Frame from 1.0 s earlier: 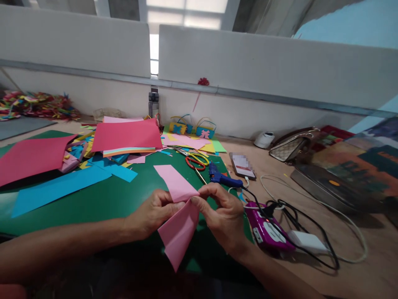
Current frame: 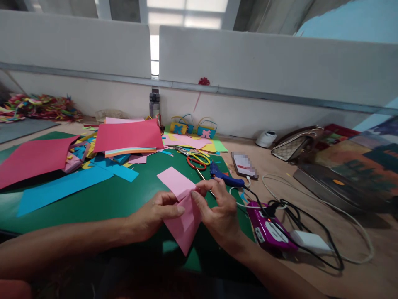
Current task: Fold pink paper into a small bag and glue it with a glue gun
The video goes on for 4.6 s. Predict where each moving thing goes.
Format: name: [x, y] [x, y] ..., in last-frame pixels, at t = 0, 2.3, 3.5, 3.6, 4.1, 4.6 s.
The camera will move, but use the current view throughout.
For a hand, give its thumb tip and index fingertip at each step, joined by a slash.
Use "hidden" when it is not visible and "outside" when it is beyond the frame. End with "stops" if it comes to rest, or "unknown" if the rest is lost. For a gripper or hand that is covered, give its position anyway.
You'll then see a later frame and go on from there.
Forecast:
left hand: [188, 209]/[190, 209] [183, 196]/[183, 211] [185, 201]/[177, 214] [182, 201]/[184, 209] [172, 197]/[172, 200] [172, 207]/[170, 209]
right hand: [196, 189]/[196, 190] [188, 208]/[183, 189] [203, 192]/[204, 190] [202, 191]/[203, 191] [198, 189]/[200, 192] [196, 207]/[197, 207]

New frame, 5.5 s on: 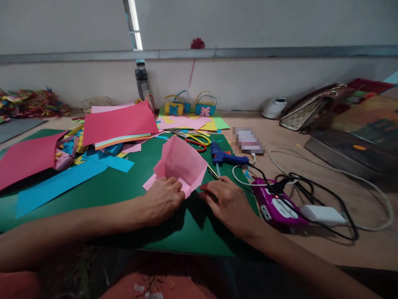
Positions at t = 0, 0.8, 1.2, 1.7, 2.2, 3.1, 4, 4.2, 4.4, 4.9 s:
left hand: [178, 196]/[176, 199] [183, 213]/[176, 208] [183, 215]/[175, 203] [185, 222]/[181, 201] [182, 230]/[182, 205] [180, 227]/[180, 209] [180, 241]/[180, 214] stops
right hand: [200, 191]/[200, 193] [188, 205]/[177, 191] [190, 203]/[186, 194] [197, 202]/[190, 194] [192, 215]/[184, 197] [181, 203]/[182, 199] [180, 204]/[175, 198] [177, 205]/[169, 199] [178, 206]/[169, 197] [187, 209]/[184, 199]

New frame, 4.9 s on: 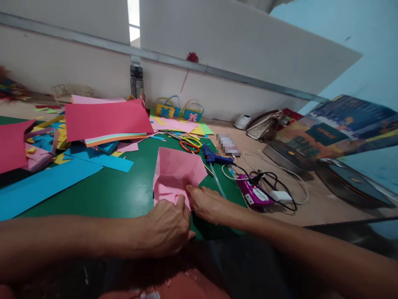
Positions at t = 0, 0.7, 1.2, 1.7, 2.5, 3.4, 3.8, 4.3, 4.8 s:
left hand: [192, 230]/[184, 208] [192, 231]/[183, 209] [200, 214]/[182, 195] [185, 223]/[171, 204] [195, 214]/[179, 203] [192, 210]/[180, 201] [193, 210]/[181, 198] [194, 212]/[181, 197] [195, 213]/[181, 196]

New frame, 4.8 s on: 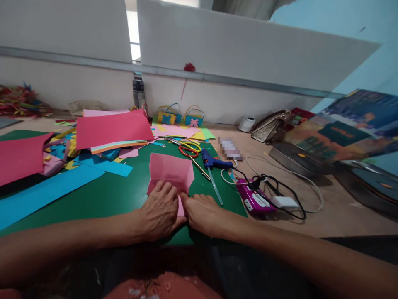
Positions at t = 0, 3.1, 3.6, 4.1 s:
right hand: [187, 211]/[182, 201] [185, 229]/[190, 232] [184, 234]/[191, 236] [182, 220]/[183, 215]

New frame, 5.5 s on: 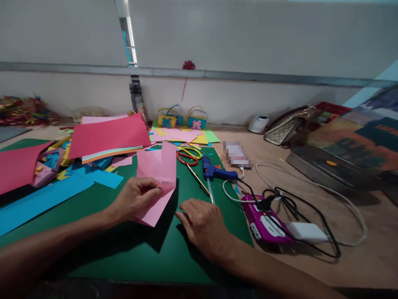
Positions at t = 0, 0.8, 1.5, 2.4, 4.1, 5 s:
left hand: [162, 189]/[159, 196] [160, 186]/[155, 195] [163, 208]/[163, 211] [153, 212]/[152, 216] [156, 211]/[157, 219] [155, 209]/[158, 218]
right hand: [179, 211]/[181, 215] [177, 212]/[178, 215] [179, 209]/[178, 210] [176, 204]/[174, 205] unknown

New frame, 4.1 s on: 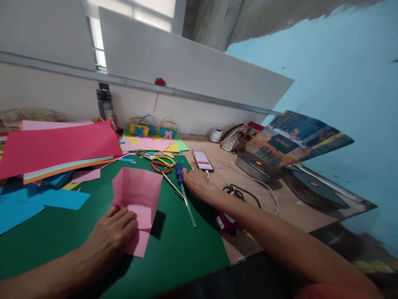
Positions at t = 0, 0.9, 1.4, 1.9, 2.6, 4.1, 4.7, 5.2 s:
blue hot glue gun: hidden [183, 173] [194, 191] [207, 214] [187, 227] [186, 198] stops
left hand: [133, 223]/[133, 232] [131, 222]/[134, 231] [132, 222]/[135, 229] [135, 219]/[133, 225] [138, 218]/[135, 221] [142, 208]/[139, 217] [144, 210]/[144, 215] [144, 211]/[145, 214]

